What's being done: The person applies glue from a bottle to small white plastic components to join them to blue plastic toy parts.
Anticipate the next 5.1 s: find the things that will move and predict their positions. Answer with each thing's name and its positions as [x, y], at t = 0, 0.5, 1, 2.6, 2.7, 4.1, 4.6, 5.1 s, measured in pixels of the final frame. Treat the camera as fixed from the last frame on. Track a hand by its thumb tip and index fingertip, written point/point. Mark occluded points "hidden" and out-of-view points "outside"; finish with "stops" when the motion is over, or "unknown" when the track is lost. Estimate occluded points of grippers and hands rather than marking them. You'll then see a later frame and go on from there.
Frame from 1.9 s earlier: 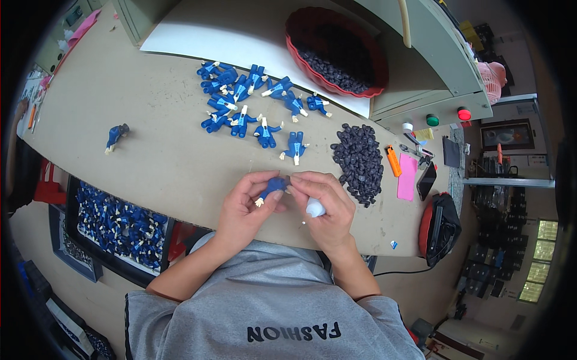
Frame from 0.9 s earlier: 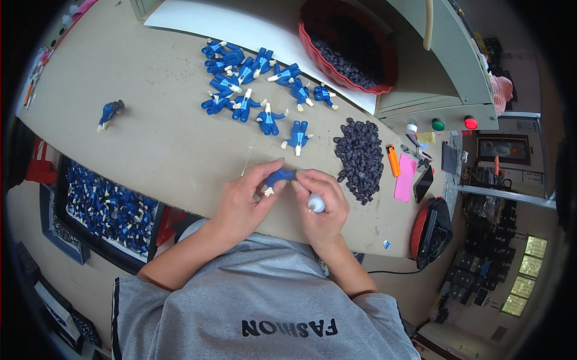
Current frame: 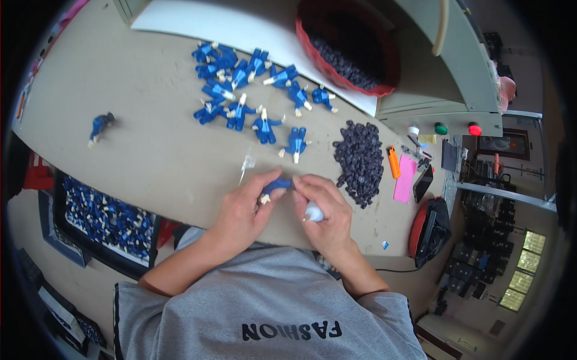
small glue bottle: [314, 212] [331, 203] [343, 209] [318, 216] [318, 217] [353, 61] [339, 185] [317, 196]
blue toy figure: [277, 186] [267, 177] [263, 178] [263, 177] [263, 178] [263, 179] [268, 180] [272, 187]
small dark toy shoe: hidden hidden hidden hidden hidden hidden [304, 181] [285, 189]
left hand: [272, 194]/[277, 171] [270, 187]/[271, 164] [264, 187]/[261, 169] [260, 189]/[258, 169] [260, 189]/[258, 170] [267, 185]/[266, 167] [267, 188]/[266, 171] [268, 195]/[268, 182]
right hand: [294, 199]/[297, 179] [306, 206]/[318, 184] [327, 213]/[340, 200] [291, 224]/[321, 206] [290, 223]/[320, 205] [345, 66]/[345, 55] [312, 180]/[307, 174] [296, 193]/[289, 190]

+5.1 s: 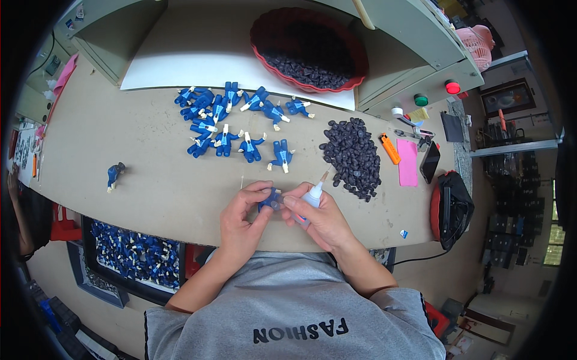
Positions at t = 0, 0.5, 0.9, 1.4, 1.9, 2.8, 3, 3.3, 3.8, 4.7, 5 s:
small glue bottle: [312, 198] [312, 204] [303, 209] [303, 198] [305, 197] [304, 189] [301, 193] [302, 198] [304, 193] [298, 202] [300, 199]
blue toy figure: [270, 199] [275, 201] [257, 203] [268, 188] [269, 184] [263, 182] [264, 182] [265, 184] [265, 178] [261, 184] [253, 191]
small dark toy shoe: [280, 198] [284, 201] hidden hidden hidden [274, 176] [275, 177] [277, 179] hidden hidden [268, 189]
left hand: [270, 207]/[265, 195] [270, 210]/[270, 199] [268, 207]/[264, 192] [275, 194]/[274, 181] [272, 195]/[262, 167] [263, 191]/[260, 173] [263, 190]/[260, 171] [265, 192]/[262, 173] [266, 187]/[263, 173] [263, 191]/[258, 176] [262, 197]/[259, 177]
right hand: [290, 199]/[285, 198] [293, 202]/[293, 203] [282, 205]/[283, 193] [287, 188]/[282, 178] [287, 185]/[285, 174] [282, 187]/[282, 172] [282, 189]/[281, 173] [282, 189]/[280, 173] [283, 191]/[280, 170] [278, 196]/[273, 174] [271, 204]/[269, 181]

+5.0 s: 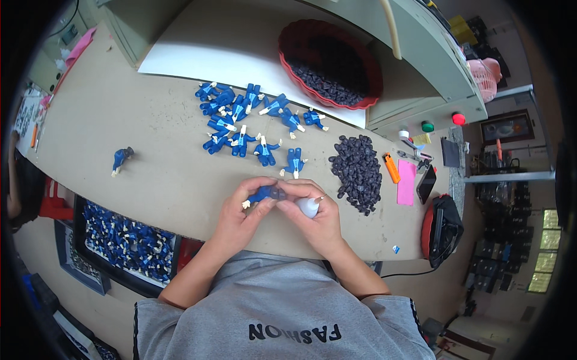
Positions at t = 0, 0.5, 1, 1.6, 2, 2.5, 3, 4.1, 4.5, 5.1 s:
small glue bottle: [308, 206] [314, 209] [318, 220] [318, 216] [319, 214] [330, 209] [338, 212] [313, 223] stops
blue toy figure: [261, 193] [273, 205] [283, 221] [251, 196] [131, 123] stops
blue toy figure: [216, 141] [216, 141] [216, 141] [216, 141] [213, 140] [228, 163] [258, 196] [265, 196] stops
small dark toy shoe: [279, 193] [284, 210] [289, 228] hidden hidden hidden hidden hidden hidden hidden
left hand: [271, 200]/[270, 180] [275, 212]/[280, 193] [279, 221]/[283, 208] [241, 201]/[246, 182] [210, 145]/[202, 128] [232, 171]/[223, 151] [258, 200]/[261, 181] [267, 203]/[263, 186] stops
right hand: [280, 208]/[281, 185] [293, 211]/[285, 204] [296, 226]/[289, 219] [295, 215]/[288, 204] [301, 214]/[306, 201] [329, 211]/[324, 207] [340, 213]/[337, 204] [288, 236]/[316, 211] stops

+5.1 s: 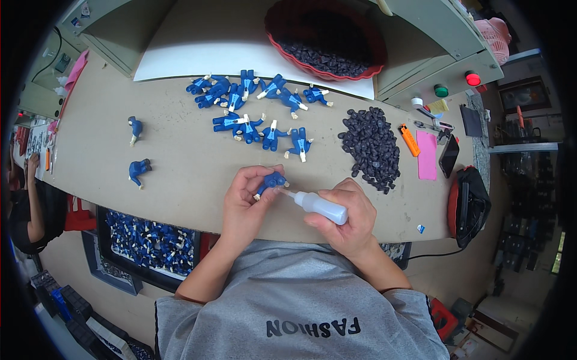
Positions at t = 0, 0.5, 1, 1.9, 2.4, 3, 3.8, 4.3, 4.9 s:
small glue bottle: [321, 207] [330, 203] [331, 204] [397, 199] [366, 196] [336, 193] [324, 212] [330, 215] [359, 121]
blue toy figure: [272, 182] [271, 182] [270, 181] [286, 186] [286, 186] [285, 187] [288, 188] [293, 191] [257, 177]
small dark toy shoe: hidden hidden hidden [376, 183] [346, 182] [306, 181] [299, 185] [309, 188] hidden
left hand: [276, 188]/[269, 172] [277, 188]/[268, 172] [276, 188]/[267, 172] [289, 193]/[284, 173] [289, 192]/[284, 172] [290, 191]/[289, 175] [293, 196]/[290, 177] [297, 199]/[293, 179] [269, 184]/[264, 166]
right hand: [297, 223]/[321, 195] [305, 216]/[331, 190] [305, 218]/[331, 192] [383, 189]/[391, 184] [344, 190]/[353, 179] [310, 191]/[312, 177] [304, 198]/[303, 182] [311, 199]/[312, 183] [340, 115]/[338, 98]

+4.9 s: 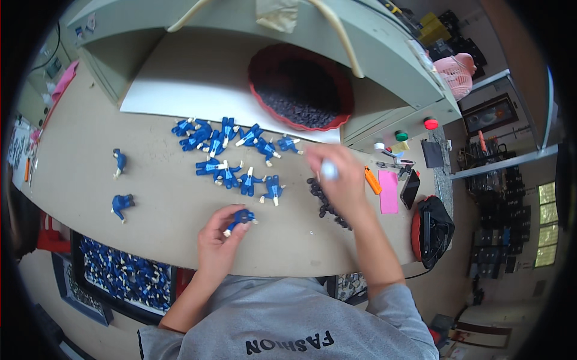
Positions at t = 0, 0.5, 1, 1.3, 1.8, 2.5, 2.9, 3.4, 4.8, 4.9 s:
small glue bottle: [328, 169] [323, 106] [300, 225] [285, 237] [282, 238] [283, 237] [309, 239] [324, 227] [300, 237] [300, 237]
blue toy figure: [240, 219] [241, 212] [249, 213] [250, 216] [253, 218] [251, 221] [139, 178] stops
blue toy figure: [209, 167] [209, 167] [209, 167] [209, 167] [209, 167] [209, 167] [209, 167] [204, 183] [251, 219] [251, 220]
left hand: [247, 224]/[242, 208] [245, 219]/[240, 201] [256, 219]/[250, 201] [254, 222]/[248, 203] [257, 224]/[252, 205] [256, 226]/[251, 208] [161, 191]/[150, 171] [206, 188]/[203, 160] [254, 226]/[249, 210] [254, 226]/[249, 210]
right hand: [312, 163]/[310, 149] [310, 109]/[310, 102] [274, 220]/[276, 210] [269, 224]/[270, 210] [274, 227]/[272, 208] [269, 230]/[268, 211] [289, 246]/[289, 222] [316, 234]/[316, 224] [280, 249]/[301, 227] [280, 249]/[302, 226]

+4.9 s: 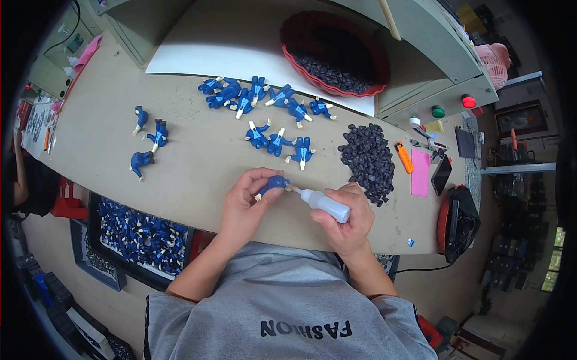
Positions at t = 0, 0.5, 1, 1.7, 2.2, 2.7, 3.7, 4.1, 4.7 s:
small glue bottle: [325, 205] [327, 205] [329, 204] [359, 199] [354, 200] [338, 196] [340, 208] [325, 219] [331, 221]
blue toy figure: [275, 184] [274, 182] [274, 182] [274, 183] [283, 186] [294, 188] [295, 195] [294, 197] [298, 200]
left hand: [278, 191]/[273, 173] [277, 189]/[272, 172] [278, 190]/[273, 172] [276, 189]/[273, 171] [284, 192]/[281, 174] [293, 191]/[294, 178] [298, 201]/[294, 185] [298, 204]/[295, 186] [298, 207]/[296, 190]

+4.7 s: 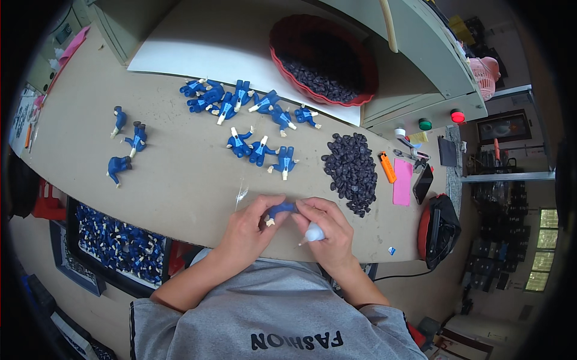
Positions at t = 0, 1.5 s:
small glue bottle: [314, 232] [343, 73]
blue toy figure: [280, 210] [247, 181]
left hand: [280, 217]/[278, 200] [251, 188]/[247, 171]
right hand: [296, 218]/[301, 203] [324, 73]/[323, 65]

